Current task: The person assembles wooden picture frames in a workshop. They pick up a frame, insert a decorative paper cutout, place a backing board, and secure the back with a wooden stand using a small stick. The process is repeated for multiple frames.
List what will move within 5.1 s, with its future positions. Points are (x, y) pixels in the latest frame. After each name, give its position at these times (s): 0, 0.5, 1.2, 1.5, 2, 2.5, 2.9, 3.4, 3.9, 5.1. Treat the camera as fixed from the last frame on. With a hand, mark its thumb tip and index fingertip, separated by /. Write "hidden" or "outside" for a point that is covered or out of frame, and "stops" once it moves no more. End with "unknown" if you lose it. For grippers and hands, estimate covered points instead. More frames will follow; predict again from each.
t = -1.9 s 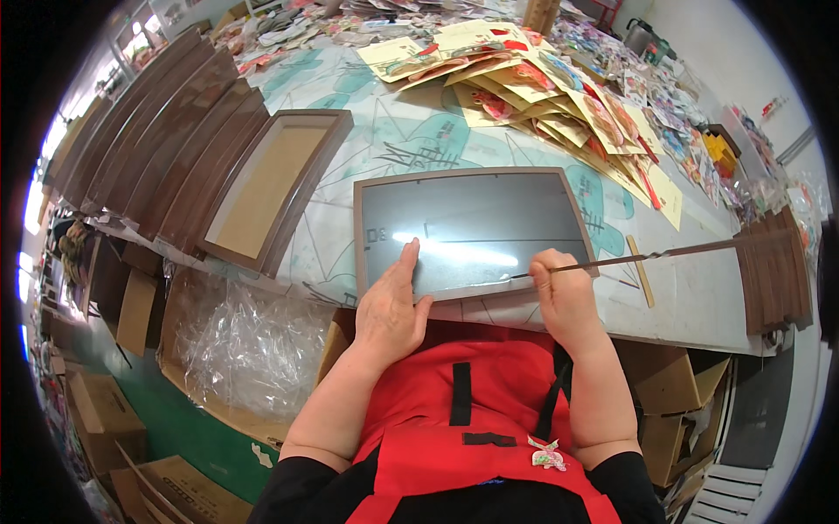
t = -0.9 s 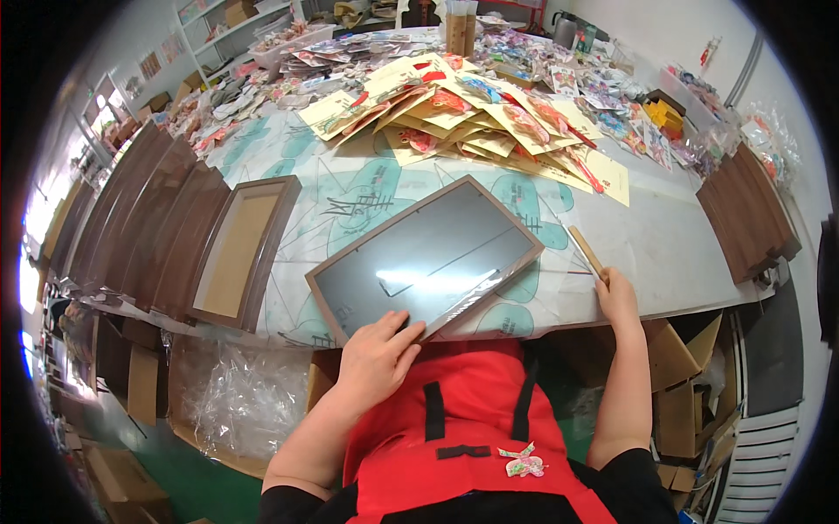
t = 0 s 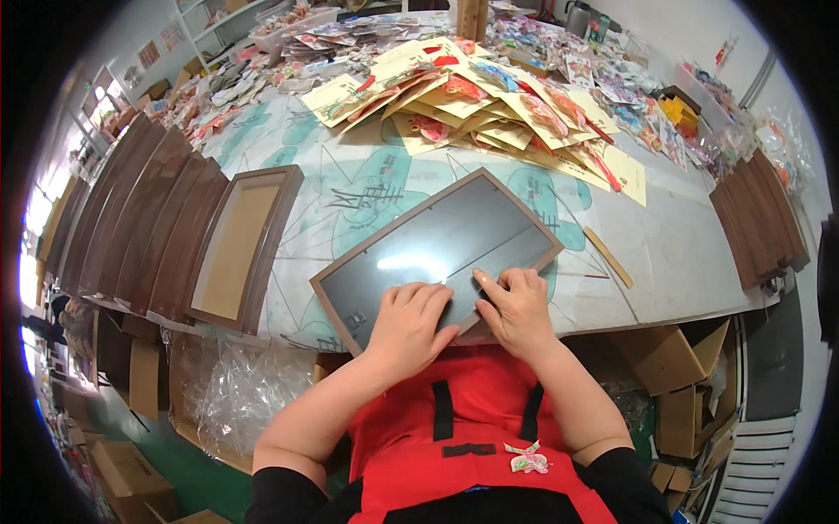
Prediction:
brown wooden picture frame: (437, 259) (441, 255) (446, 261) (435, 264) (428, 263) (427, 264) (426, 266) (420, 260) (560, 157) (536, 196)
clear plastic wrap: (437, 266) (448, 256) (357, 262) (266, 330) (298, 327) (322, 336) (356, 347) (326, 309) (475, 169) (421, 248)
left hand: (452, 329)/(455, 297) (473, 285)/(477, 273) (318, 192)/(323, 195) (164, 354)/(170, 358) (384, 333)/(373, 314) (392, 370)/(384, 347) (406, 383)/(403, 370) (403, 367)/(371, 324) (484, 256)/(507, 240) (354, 266)/(366, 255)
right hand: (483, 304)/(480, 277) (509, 284)/(509, 271) (495, 303)/(515, 272) (492, 307)/(515, 273) (498, 301)/(517, 267) (503, 298)/(516, 272) (514, 311)/(521, 277) (476, 345)/(489, 282) (594, 235)/(630, 192) (586, 272)/(630, 240)

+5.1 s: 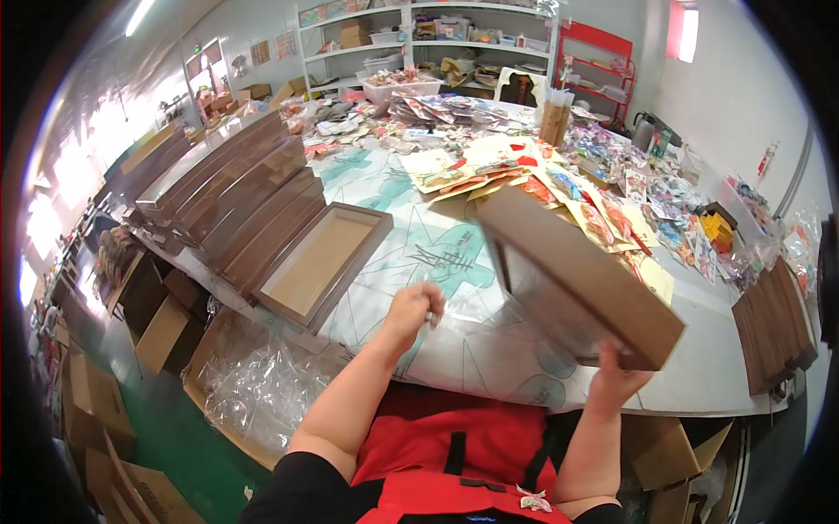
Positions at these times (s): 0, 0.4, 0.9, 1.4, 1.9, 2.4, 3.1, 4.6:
brown wooden picture frame: (577, 282) (605, 285) (563, 265) (481, 321) (475, 334) (482, 335) (489, 337) (490, 320)
black backing board with stand: hidden hidden hidden (487, 318) (480, 333) (482, 335) (489, 337) (490, 318)
clear plastic wrap: (482, 308) (377, 364) (320, 411) (308, 407) (288, 398) (288, 398) hidden hidden
flat wooden stick: (624, 348) (624, 348) (624, 348) (624, 348) (624, 348) (624, 348) (624, 348) (467, 356)
left hand: (426, 308)/(438, 302) (330, 371)/(341, 368) (343, 430)/(329, 409) (334, 431)/(332, 427) (273, 391)/(254, 391) (335, 422)/(332, 415) (403, 395)/(400, 355) (441, 372)/(444, 345)
right hand: (602, 341)/(639, 322) (716, 299)/(704, 294) (596, 318)/(631, 307) (476, 379)/(486, 362) (467, 399)/(464, 379) (459, 403)/(459, 381) (583, 363)/(589, 358) (477, 356)/(483, 359)

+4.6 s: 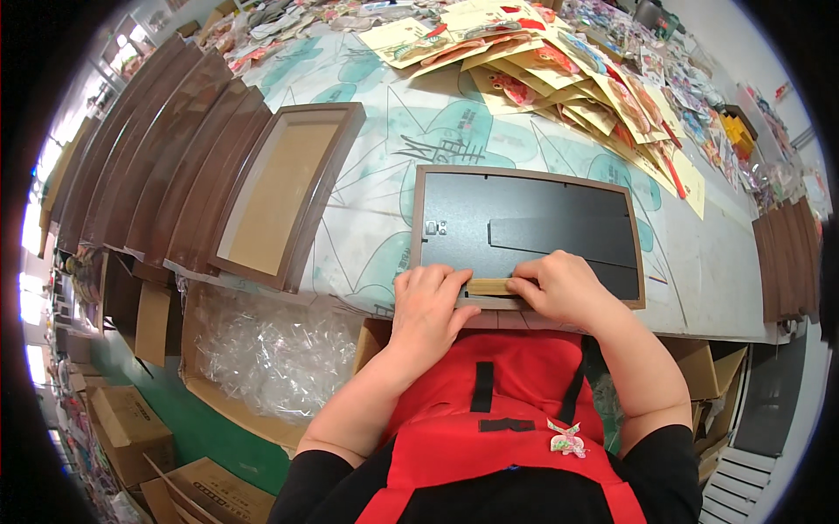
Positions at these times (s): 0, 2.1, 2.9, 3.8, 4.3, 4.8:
flat wooden stick: (501, 287) (501, 203) (554, 208) (617, 210) (573, 305) (574, 308)
left hand: (470, 310)/(469, 276) (430, 261)/(415, 224) (428, 261)/(414, 222) (422, 248)/(410, 212) (529, 317)/(540, 274) (540, 320)/(549, 291)
right hand: (513, 285)/(519, 285) (514, 217)/(503, 197) (564, 226)/(560, 204) (620, 229)/(616, 230) (583, 308)/(589, 313) (582, 314)/(590, 317)

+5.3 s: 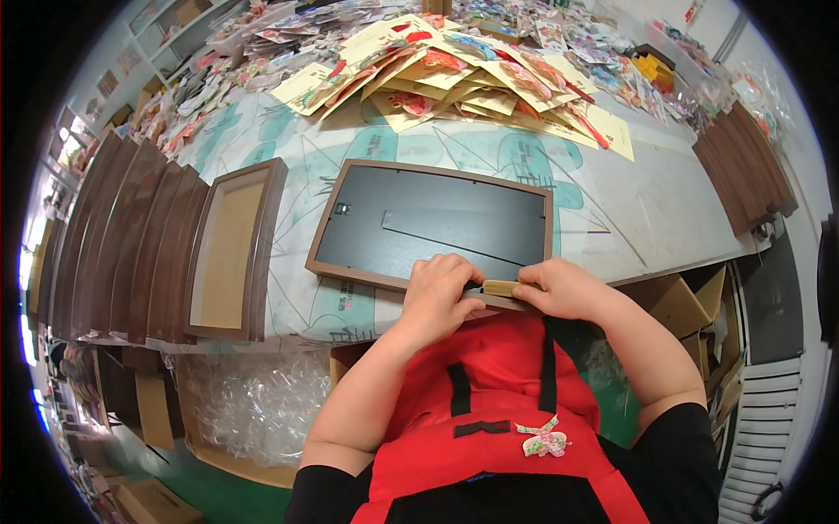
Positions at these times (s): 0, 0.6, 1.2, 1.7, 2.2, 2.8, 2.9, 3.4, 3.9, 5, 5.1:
brown wooden picture frame: (433, 229) (434, 236) (394, 236) (394, 240) (397, 238) (423, 240) (425, 240) (429, 247) (428, 251) (435, 231) (432, 229)
black backing board with stand: (433, 227) (434, 234) (394, 236) (395, 240) (397, 237) (423, 240) (425, 240) (429, 247) (428, 251) (437, 229) (434, 227)
flat wooden stick: (509, 290) (582, 227) (490, 291) (476, 298) (520, 282) (578, 246) stops
left hand: (479, 305)/(479, 281) (486, 314)/(474, 302) (454, 338)/(446, 294) (460, 329)/(452, 301) (443, 322)/(435, 295) (377, 293)/(355, 270) (378, 291)/(356, 269) (354, 194)/(339, 186) (361, 186)/(346, 184) (396, 291)/(382, 262) (395, 290)/(385, 260)
right hand: (518, 291)/(530, 292) (583, 241)/(580, 232) (497, 288)/(513, 291) (484, 297)/(502, 289) (536, 288)/(523, 277) (478, 231)/(496, 233) (481, 232)/(497, 234) (458, 181)/(475, 181) (465, 173)/(475, 180) (504, 271)/(513, 229) (512, 271)/(515, 235)

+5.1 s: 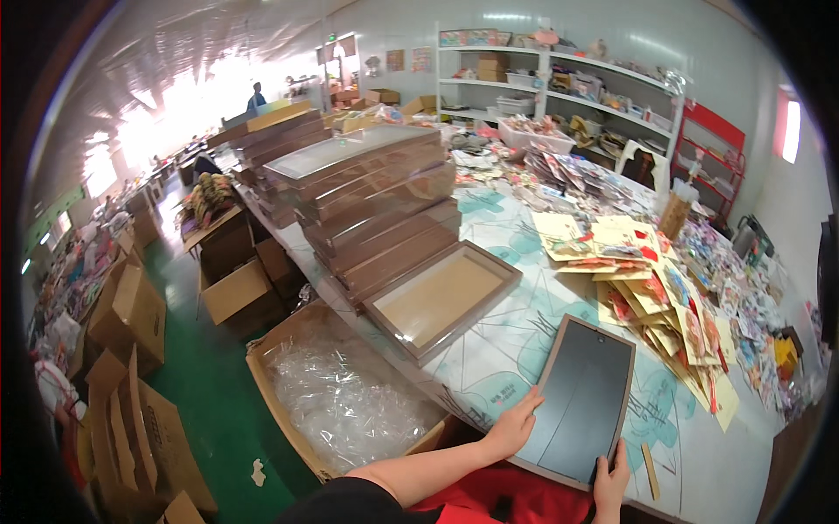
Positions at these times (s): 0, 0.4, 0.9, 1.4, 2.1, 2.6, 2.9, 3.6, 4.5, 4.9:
brown wooden picture frame: (577, 401) (588, 407) (592, 408) (592, 405) (582, 448) (598, 418) stops
black backing board with stand: (577, 401) (591, 407) (593, 407) (595, 404) (634, 386) (539, 336) (525, 331) (516, 333) stops
flat wooden stick: (650, 472) (650, 472) (650, 472) (650, 472) (650, 472) (650, 472) (680, 444) stops
goldfish cutout card with red tassel: hidden hidden hidden hidden hidden (625, 267) (625, 267) (614, 256) (526, 332) (542, 398)
left hand: (532, 418)/(543, 396) (540, 416)/(548, 396) (544, 422)/(554, 409) (578, 443)/(580, 405) (606, 419)/(612, 396) (503, 322)/(510, 320) (504, 330)/(502, 323) (581, 297)/(584, 277) (454, 197)/(459, 228) (534, 278)/(531, 306)
right hand: (604, 460)/(623, 440) (613, 465)/(623, 449) (581, 495)/(591, 488) (594, 484)/(607, 469) (600, 492)/(615, 476) (630, 470)/(640, 459) (661, 439)/(667, 430) (643, 440)/(645, 437) (649, 433)/(651, 425) (560, 452)/(564, 420)

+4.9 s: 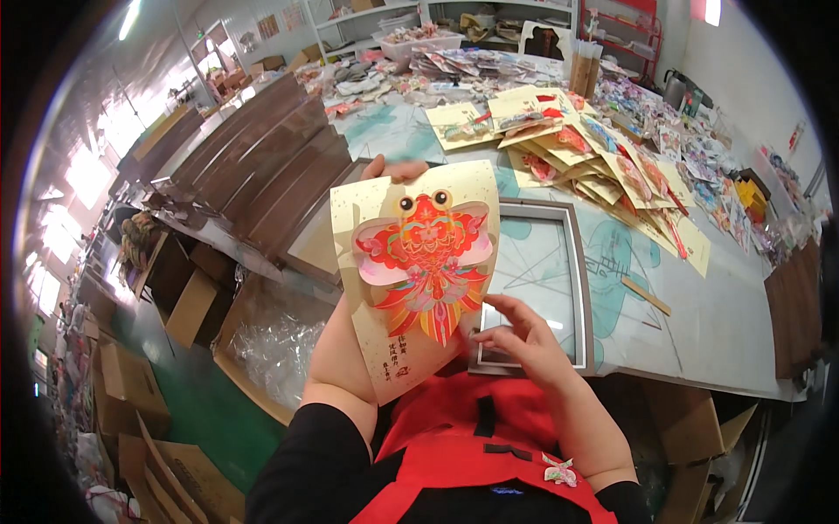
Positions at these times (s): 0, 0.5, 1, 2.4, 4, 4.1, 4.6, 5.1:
goldfish cutout card with red tassel: (417, 272) (487, 221) (518, 279) (532, 281) (678, 370) (707, 365) (722, 367) (662, 356)
left hand: (387, 158)/(387, 185) (331, 175)/(359, 172) (474, 332)/(469, 306) (338, 342)/(323, 322) (651, 310)/(667, 318) (604, 275)/(619, 277) (421, 275)/(430, 264) (425, 295)/(431, 287)
right hand: (498, 331)/(494, 296) (533, 280)/(529, 271) (556, 314)/(560, 294) (584, 305)/(586, 284) (715, 383)/(715, 374) (734, 400)/(737, 388) (745, 394)/(751, 380) (652, 317)/(646, 309)

